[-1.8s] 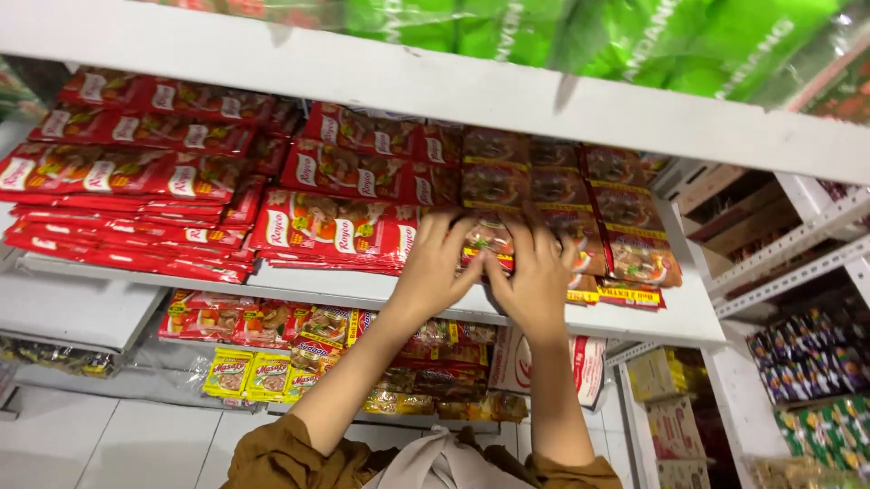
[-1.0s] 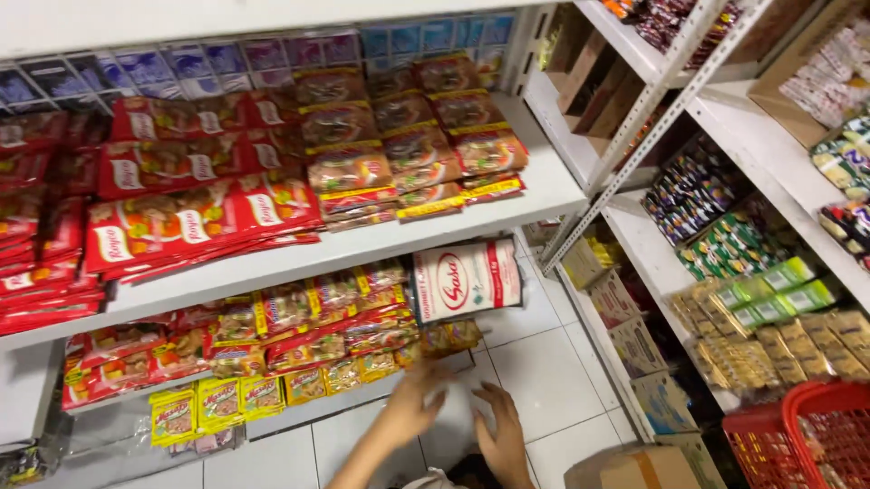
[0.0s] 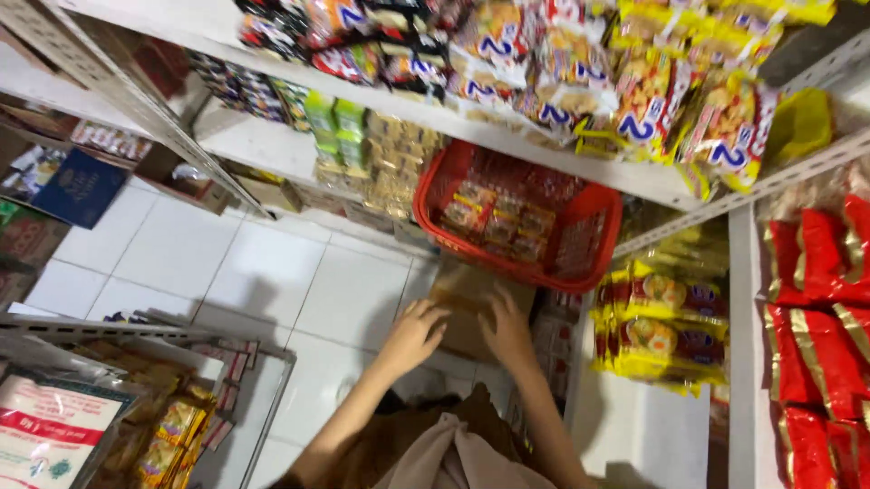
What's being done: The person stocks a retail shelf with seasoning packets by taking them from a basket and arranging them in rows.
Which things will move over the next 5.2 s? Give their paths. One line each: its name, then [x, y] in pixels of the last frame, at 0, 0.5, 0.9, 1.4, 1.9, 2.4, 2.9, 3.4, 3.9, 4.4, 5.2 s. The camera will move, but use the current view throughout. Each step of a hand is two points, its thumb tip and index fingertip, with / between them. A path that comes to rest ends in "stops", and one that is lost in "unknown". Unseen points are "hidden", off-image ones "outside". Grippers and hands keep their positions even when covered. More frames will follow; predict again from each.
red and yellow seasoning sachet strip: [469, 202] [469, 202] [454, 200] [454, 199] [484, 214] [435, 265] [361, 371] [211, 460] outside outside outside
left hand: [442, 328]/[447, 310] [450, 268]/[455, 248] [438, 263]/[446, 256] [446, 245]/[458, 229] [452, 252]/[458, 247] [397, 256]/[449, 244] [344, 358]/[349, 320] [191, 454]/[233, 391] outside outside outside
right hand: [481, 316]/[484, 294] [472, 253]/[475, 250] [440, 238]/[440, 237] [451, 221]/[451, 216] [501, 236]/[498, 235] [466, 322]/[453, 296] [345, 387]/[316, 341] [315, 428]/[286, 378] outside/[167, 436] outside outside

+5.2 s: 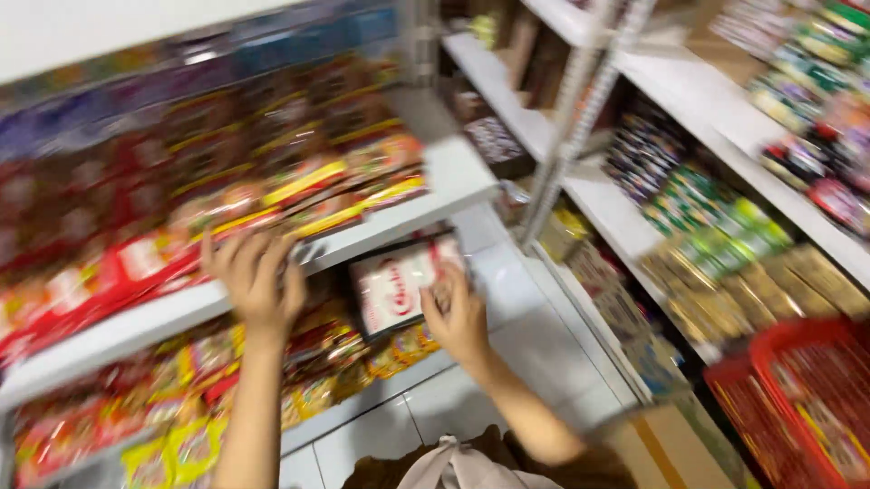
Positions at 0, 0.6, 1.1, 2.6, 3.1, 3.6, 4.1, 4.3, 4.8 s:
red and yellow seasoning sachet strip: hidden [794, 345] [794, 345] [744, 308] [744, 315] [787, 381] [765, 359] [757, 364] [611, 326]
left hand: [290, 259]/[289, 241] [572, 388]/[582, 380] [699, 374]/[720, 361] [674, 355]/[681, 352] [701, 338]/[717, 337] [704, 349]/[714, 344] [728, 347]/[757, 358] [711, 367]/[734, 369] [574, 324]/[602, 317]
right hand: [426, 289]/[444, 263] [669, 448]/[681, 444] [749, 418]/[787, 417] [694, 324]/[685, 326] [738, 325]/[723, 323] [770, 395]/[748, 381] [735, 402]/[732, 389] [798, 366]/[834, 352] [609, 400]/[601, 373]

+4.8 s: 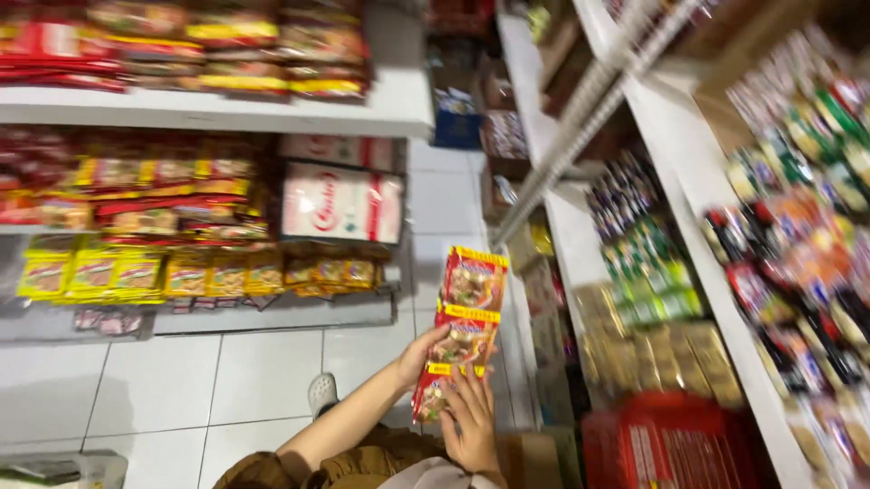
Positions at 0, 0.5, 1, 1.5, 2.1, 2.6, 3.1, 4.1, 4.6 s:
red and yellow seasoning sachet strip: [462, 333] [337, 219] [295, 12] outside outside stops
red and yellow seasoning sachet strip: [642, 484] [642, 484] [642, 484] [642, 484] [642, 484] [642, 484] [642, 484] [650, 470] [664, 450]
left hand: [445, 324]/[479, 331] [321, 232]/[348, 216] [260, 88]/[243, 37] [262, 90]/[251, 37] [389, 273]/[402, 251] [527, 451]/[547, 444] [576, 432]/[608, 426] [561, 416]/[572, 414] [583, 418]/[594, 415]
right hand: [444, 409]/[443, 378] [360, 300]/[393, 268] [365, 63]/[388, 39] [353, 51]/[375, 32] [486, 377]/[502, 366] outside/[598, 488] [594, 480]/[617, 485] [646, 470]/outside [661, 432]/[669, 438]

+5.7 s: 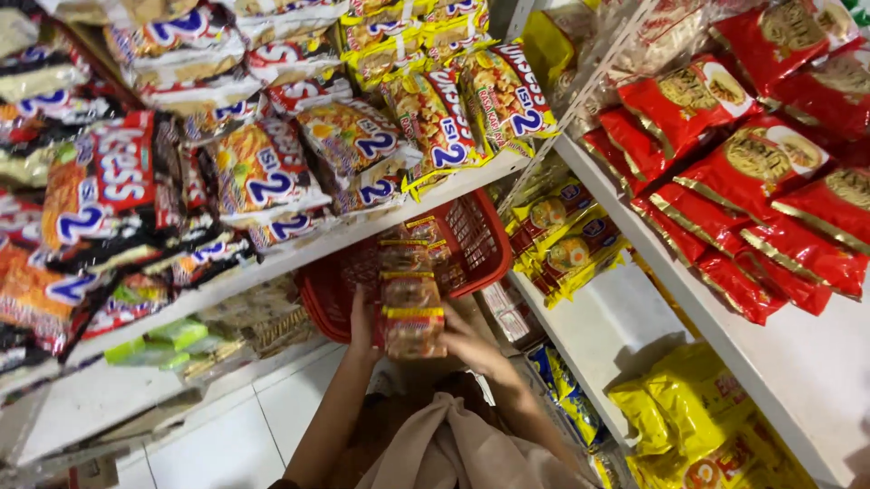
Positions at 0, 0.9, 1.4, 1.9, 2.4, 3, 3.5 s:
red and yellow seasoning sachet strip: [411, 292] outside outside outside outside outside hidden
left hand: [362, 286]/[400, 282] outside outside outside outside outside outside
right hand: [439, 338]/[432, 303] outside outside outside outside outside outside

